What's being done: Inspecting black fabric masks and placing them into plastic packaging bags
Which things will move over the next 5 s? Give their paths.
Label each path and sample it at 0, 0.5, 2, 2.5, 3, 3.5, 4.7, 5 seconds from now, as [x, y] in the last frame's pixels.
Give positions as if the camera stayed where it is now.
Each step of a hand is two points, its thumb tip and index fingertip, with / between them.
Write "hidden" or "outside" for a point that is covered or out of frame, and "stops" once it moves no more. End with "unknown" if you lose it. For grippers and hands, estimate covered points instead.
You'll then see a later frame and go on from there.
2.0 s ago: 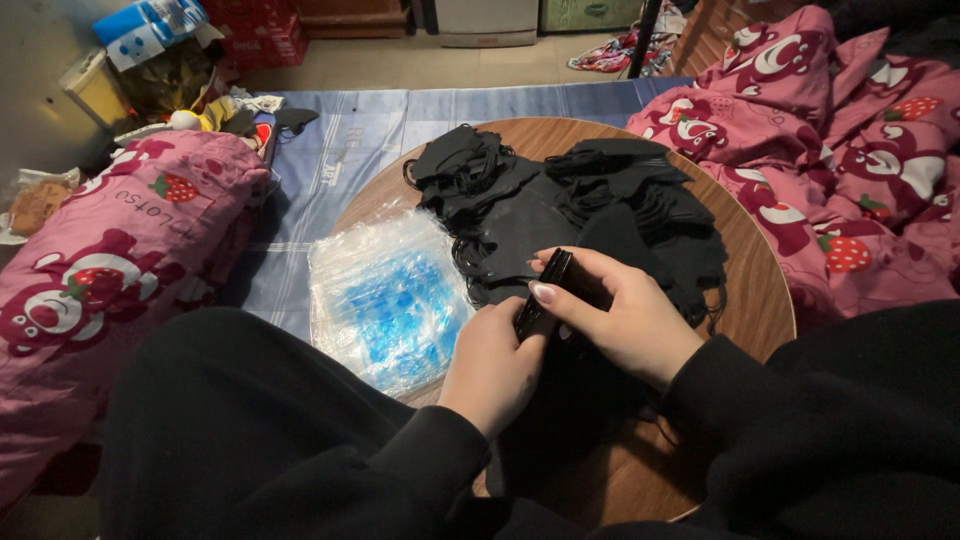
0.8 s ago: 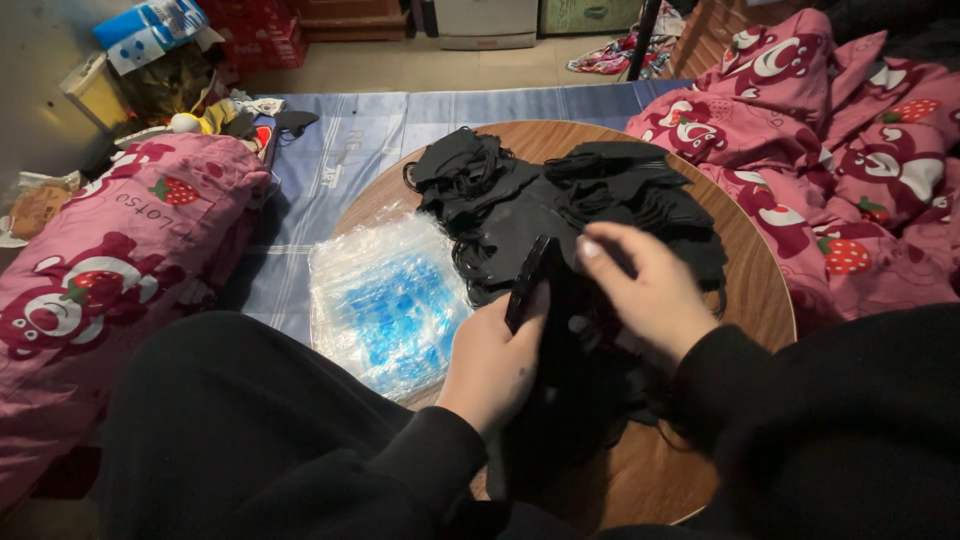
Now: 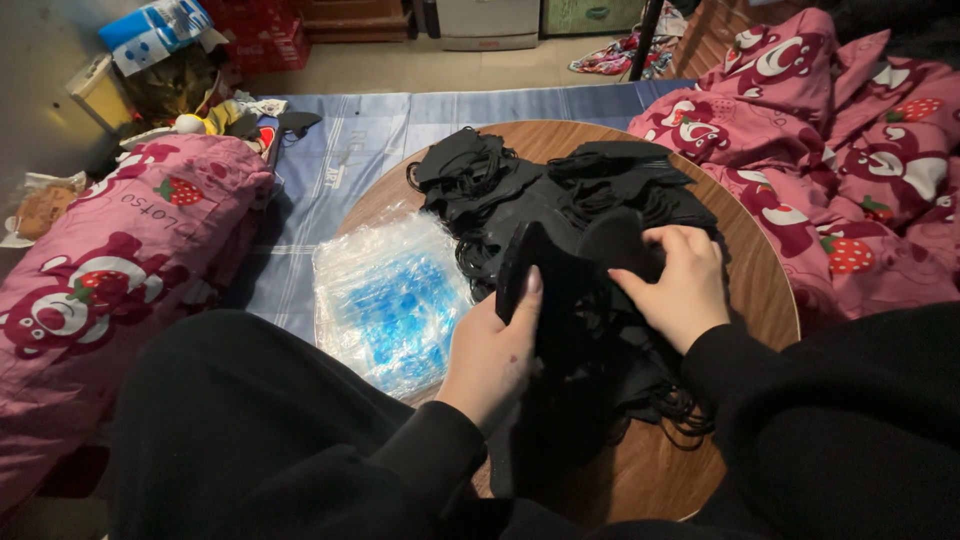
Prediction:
stack of black masks: [546, 285] [524, 281] [552, 299] [547, 293] [522, 278] [524, 280] [546, 298] [546, 300]
single black mask: hidden hidden [616, 237] [616, 237] [618, 251] [656, 222] [562, 298] hidden
left hand: [533, 278]/[536, 331] [533, 261]/[553, 319] [548, 337]/[547, 330] [553, 297]/[549, 335] [507, 251]/[526, 315] [504, 254]/[529, 315] [575, 280]/[574, 324] [581, 291]/[573, 329]
right hand: [621, 273]/[649, 236] [640, 218]/[642, 200] [533, 281]/[548, 243] [541, 285]/[540, 260] [609, 274]/[643, 226] [687, 198]/[696, 204] [570, 271]/[556, 248] [571, 271]/[557, 249]

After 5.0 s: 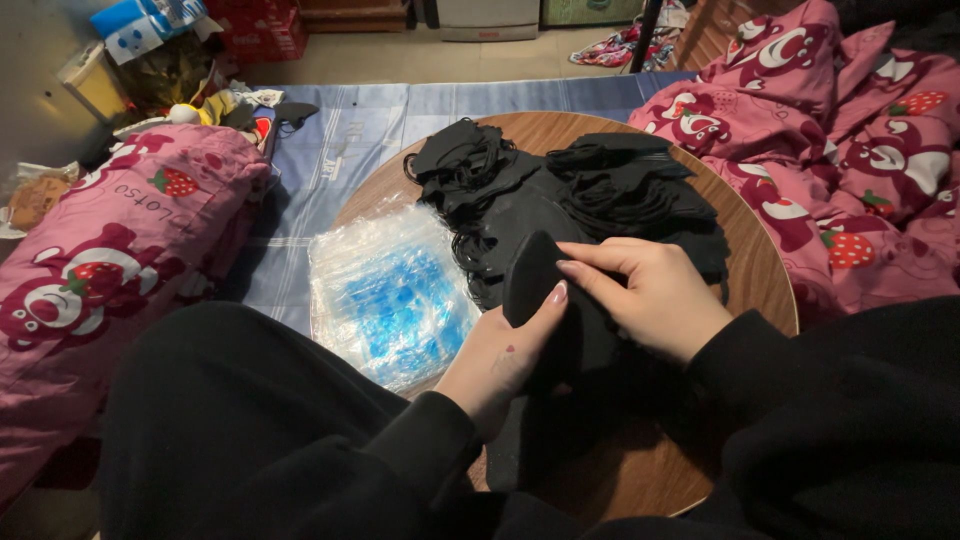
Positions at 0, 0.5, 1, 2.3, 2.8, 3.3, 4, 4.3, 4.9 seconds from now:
stack of black masks: [546, 294] [539, 295] [537, 299] [517, 271] [517, 271] [507, 283] [518, 285] [538, 289] [544, 295]
single black mask: hidden [682, 264] [682, 264] [669, 263] [677, 243] [548, 253] [586, 258] [556, 282] hidden
left hand: [582, 286]/[573, 324] [559, 302]/[552, 331] [563, 306]/[552, 348] [508, 236]/[519, 296] [496, 246]/[528, 299] [509, 249]/[555, 293] [555, 263]/[550, 306] [576, 272]/[563, 314] [588, 285]/[573, 320]
right hand: [572, 265]/[557, 243] [532, 289]/[521, 225] [535, 292]/[520, 236] [648, 285]/[645, 260] [684, 215]/[678, 200] [563, 293]/[533, 277] [594, 233]/[606, 193] [561, 264]/[556, 227] [564, 274]/[556, 240]

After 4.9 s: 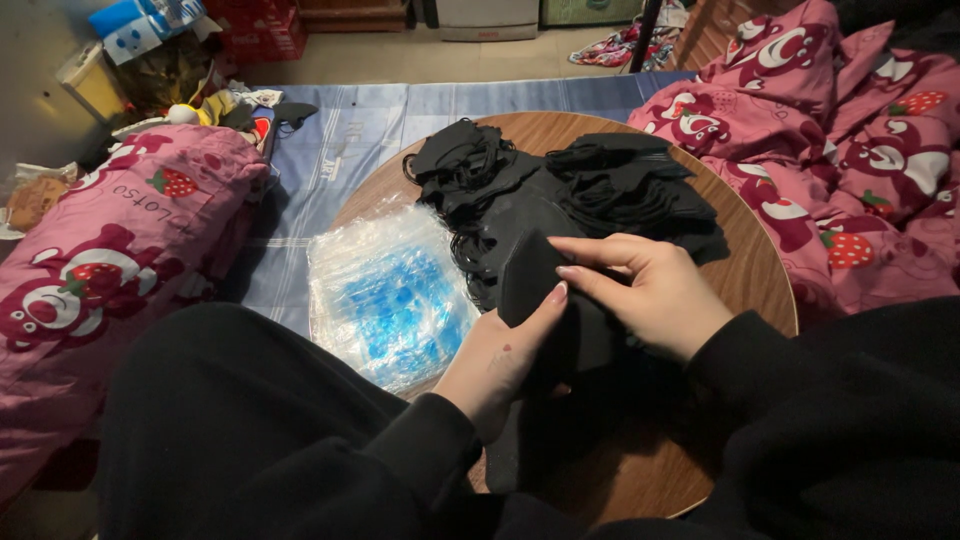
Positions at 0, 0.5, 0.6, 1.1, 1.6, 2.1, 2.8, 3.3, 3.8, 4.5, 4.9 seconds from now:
stack of black masks: [543, 294] [550, 289] [550, 285] [555, 282] [554, 284] [554, 284] [552, 286] [552, 285] [517, 251] [582, 275] [578, 274]
left hand: [587, 284]/[573, 319] [567, 307]/[553, 314] [548, 324]/[541, 299] [553, 316]/[538, 296] [557, 313]/[541, 301] [562, 310]/[542, 303] [559, 309]/[544, 304] [555, 311]/[543, 311] [518, 243]/[511, 286] [371, 245]/[345, 295] [373, 275]/[339, 309]
right hand: [563, 273]/[555, 239] [558, 268]/[557, 227] [544, 269]/[549, 226] [532, 277]/[539, 234] [529, 282]/[535, 232] [529, 282]/[535, 233] [530, 284]/[535, 237] [534, 280]/[536, 237] [577, 295]/[573, 277] [610, 240]/[605, 239] [597, 239]/[595, 232]

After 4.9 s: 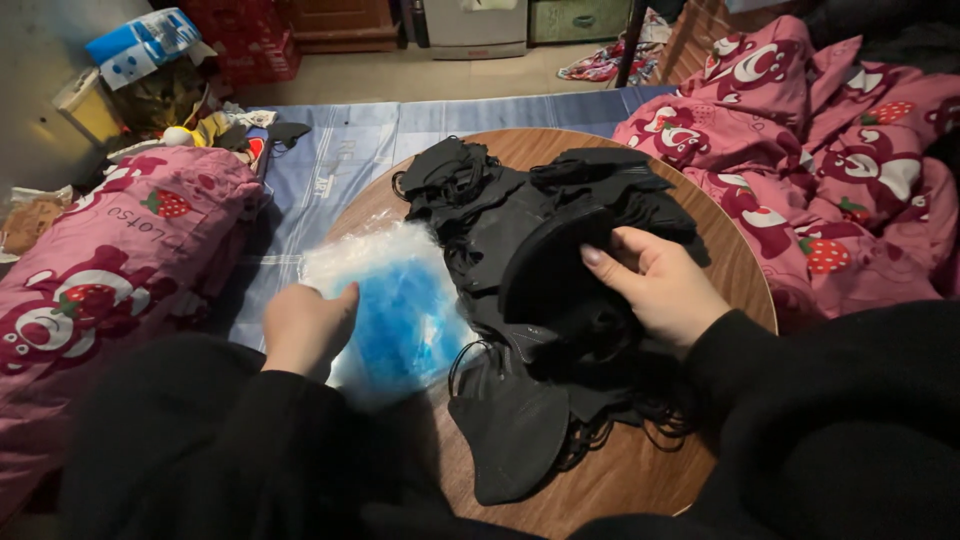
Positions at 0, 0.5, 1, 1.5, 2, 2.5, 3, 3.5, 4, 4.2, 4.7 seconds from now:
stack of black masks: [562, 285] [563, 286] [545, 312] [561, 325] [557, 323] [560, 337] [577, 319] [542, 330] [547, 339] [562, 337] [573, 323]
clear plastic bag with blue print: [390, 315] [390, 314] [492, 272] [514, 316] [519, 313] [518, 323] [498, 254] [526, 266] [531, 255] [513, 235] [511, 240]
left hand: [364, 290]/[331, 325] [316, 279]/[310, 309] [442, 276]/[458, 267] [454, 264]/[450, 273] [456, 275]/[461, 248] [439, 247]/[448, 270] [411, 231]/[445, 229] [506, 286]/[522, 264] [504, 282]/[520, 253] [515, 291]/[517, 245] [556, 316]/[552, 265]
right hand: [579, 251]/[577, 244] [573, 257]/[569, 245] [574, 285]/[557, 264] [556, 287]/[551, 288] [559, 278]/[555, 282] [554, 303]/[554, 307] [575, 284]/[579, 272] [550, 315]/[522, 291] [548, 322]/[535, 296] [548, 291]/[546, 280] [575, 249]/[576, 255]

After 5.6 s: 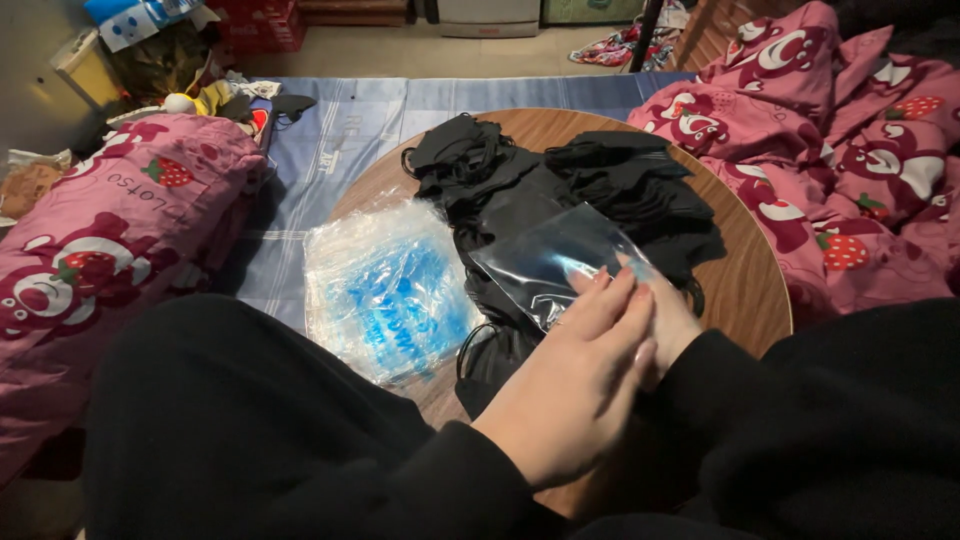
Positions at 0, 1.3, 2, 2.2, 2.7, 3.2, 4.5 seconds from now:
stack of black masks: [558, 285] [568, 311] [558, 281] [550, 294] [485, 230] [591, 254] [551, 265]
clear plastic bag with blue print: [558, 270] [569, 304] [554, 273] [551, 289] [500, 227] [598, 246] [548, 255]
left hand: [649, 352]/[653, 293] [558, 289]/[539, 327] [530, 259]/[526, 287] [545, 275]/[537, 301] [471, 224]/[490, 234] [512, 235]/[516, 261] [560, 265]/[553, 280]
right hand: [576, 284]/[582, 260] [558, 307]/[560, 278] [597, 266]/[591, 237] [588, 270]/[583, 239] [659, 180]/[604, 215] [624, 221]/[612, 209] [668, 186]/[630, 218]

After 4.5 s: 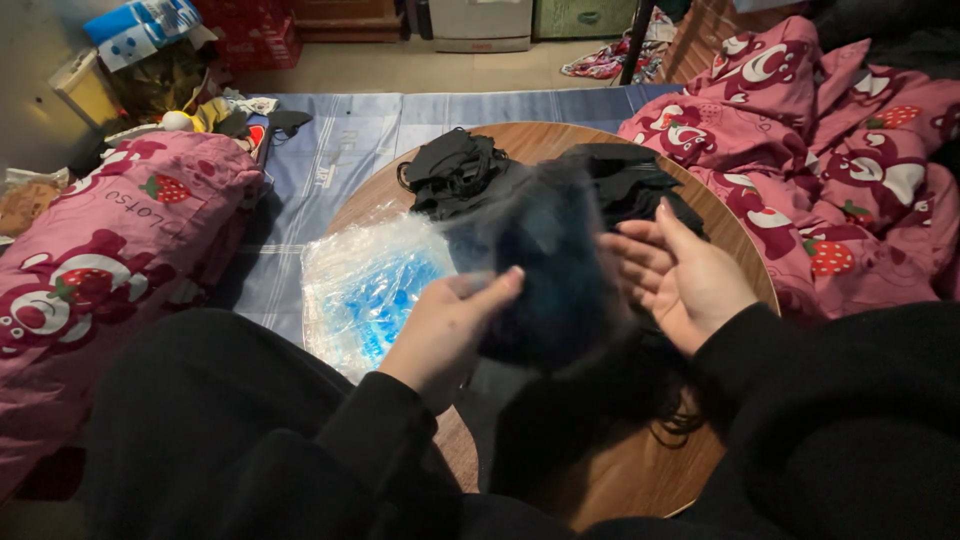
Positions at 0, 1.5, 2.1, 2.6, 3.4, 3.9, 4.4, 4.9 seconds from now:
thick stack of black masks: hidden [535, 260] [535, 260] [535, 260] [535, 260] [535, 260] [534, 261] [560, 254]
left hand: [552, 277]/[546, 291] [516, 302]/[523, 316] [515, 307]/[520, 318] [513, 306]/[515, 319] [489, 312]/[504, 301] [493, 326]/[501, 326] [515, 326]/[526, 326] [443, 288]/[459, 285]

